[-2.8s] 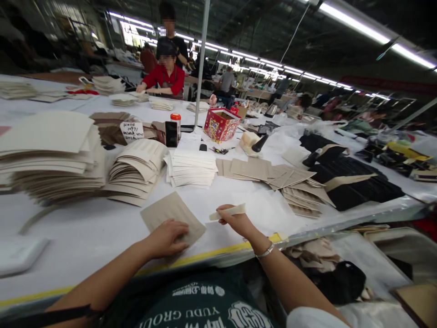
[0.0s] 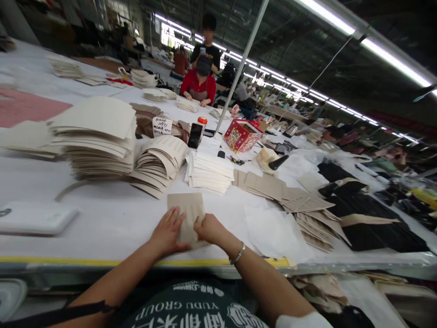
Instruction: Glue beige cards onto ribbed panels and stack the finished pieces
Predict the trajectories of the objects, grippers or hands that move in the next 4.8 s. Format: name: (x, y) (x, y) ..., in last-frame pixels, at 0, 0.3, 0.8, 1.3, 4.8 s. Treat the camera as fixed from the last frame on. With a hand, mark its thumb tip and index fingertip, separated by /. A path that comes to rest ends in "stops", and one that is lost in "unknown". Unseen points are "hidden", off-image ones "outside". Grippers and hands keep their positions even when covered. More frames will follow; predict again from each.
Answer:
beige card-covered ribbed panel: (186, 217) (187, 218) (186, 220) (186, 220) (255, 181)
flat cream creasing tool: (200, 220) (197, 212) (196, 213) (192, 226) (283, 176)
left hand: (187, 248)/(184, 215) (188, 248)/(183, 214) (176, 250)/(177, 211) (176, 253)/(176, 211) (239, 195)/(242, 182)
right hand: (195, 218)/(194, 225) (193, 215)/(192, 220) (188, 216)/(187, 220) (185, 228)/(183, 233) (275, 179)/(277, 183)

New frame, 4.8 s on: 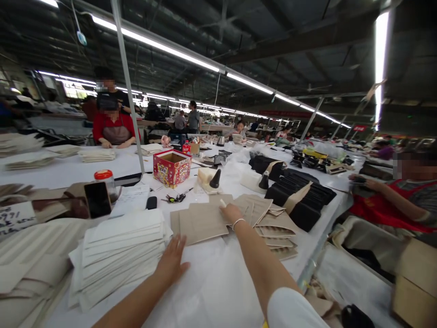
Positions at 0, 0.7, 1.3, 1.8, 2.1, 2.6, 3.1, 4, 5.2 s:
flat cream creasing tool: (223, 203) (196, 231) (195, 248) (195, 265) stops
beige card with white back: hidden hidden hidden hidden hidden (116, 237) (113, 239) outside outside
left hand: (185, 263)/(185, 238) (166, 241)/(168, 228) (88, 262)/(90, 235) outside outside outside outside outside outside
right hand: (221, 207)/(225, 209) (199, 234)/(204, 234) (189, 258)/(191, 255) (146, 276)/(147, 269) outside outside (118, 239)/(118, 239) outside outside

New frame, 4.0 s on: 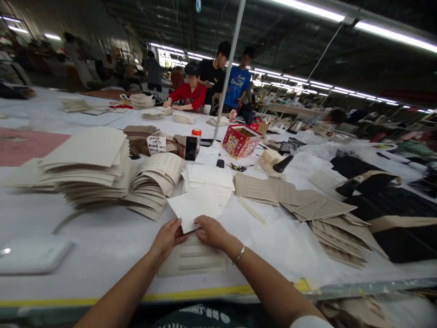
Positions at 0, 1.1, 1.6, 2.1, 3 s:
beige card with white back: (199, 204) (196, 207) (196, 207) (194, 206) (197, 232)
left hand: (184, 219)/(187, 219) (187, 228)/(184, 224) (187, 230)/(185, 227) (188, 232)/(187, 223) (171, 215)/(166, 195)
right hand: (197, 232)/(194, 227) (189, 233)/(187, 236) (187, 233)/(187, 239) (187, 231)/(188, 231) unknown

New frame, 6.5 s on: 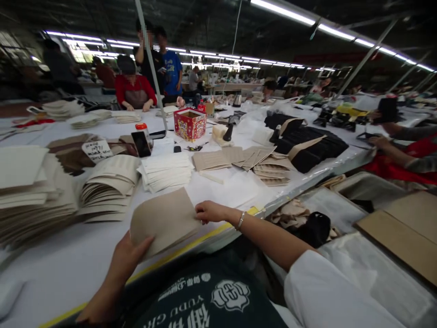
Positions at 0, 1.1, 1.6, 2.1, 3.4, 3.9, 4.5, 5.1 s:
right hand: (196, 219)/(200, 219) (196, 224)/(199, 225) (195, 223)/(197, 227) (195, 225)/(196, 228) (196, 225)/(198, 228) (196, 223)/(198, 228) (193, 215)/(196, 216) (190, 205)/(192, 207)

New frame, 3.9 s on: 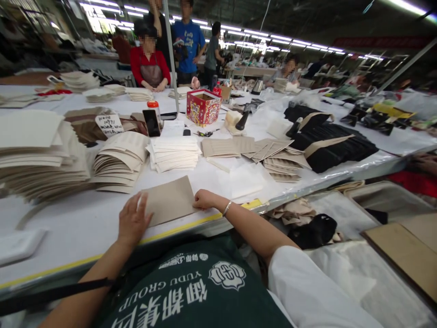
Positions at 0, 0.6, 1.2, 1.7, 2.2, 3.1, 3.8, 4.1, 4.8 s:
left hand: (153, 211)/(149, 196) (190, 217)/(194, 212) (196, 207)/(194, 207) (194, 208)/(193, 205) (185, 203)/(188, 199) (151, 235)/(161, 223) (165, 216)/(159, 216) (168, 213)/(168, 207) (167, 207)/(165, 203)
right hand: (197, 206)/(198, 210) (195, 198)/(197, 200) (193, 189)/(194, 191) (192, 181)/(193, 184) (192, 178)/(193, 177) (189, 221)/(181, 218) (178, 216)/(181, 210) (177, 210)/(174, 206) (176, 202)/(177, 200)

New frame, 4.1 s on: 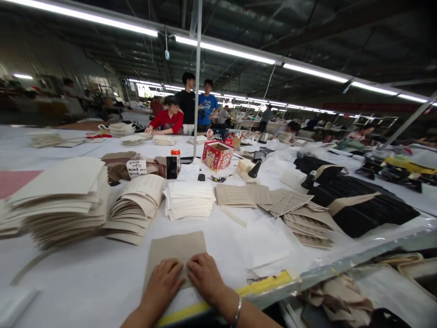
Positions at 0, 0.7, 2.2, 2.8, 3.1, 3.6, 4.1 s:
flat cream creasing tool: (234, 216) (234, 216) (234, 216) (234, 216) (228, 210) (193, 228) (189, 232)
left hand: (179, 277)/(180, 268) (179, 268)/(176, 261) (172, 255)/(169, 243) (170, 255)/(167, 242) (171, 255)/(167, 241) (173, 260)/(175, 253) (173, 259)/(175, 252)
right hand: (190, 275)/(188, 269) (190, 263)/(190, 258) (197, 244)/(194, 240) (215, 274)/(210, 268) (234, 219)/(232, 215) (200, 231)/(201, 230) (197, 229)/(197, 231)

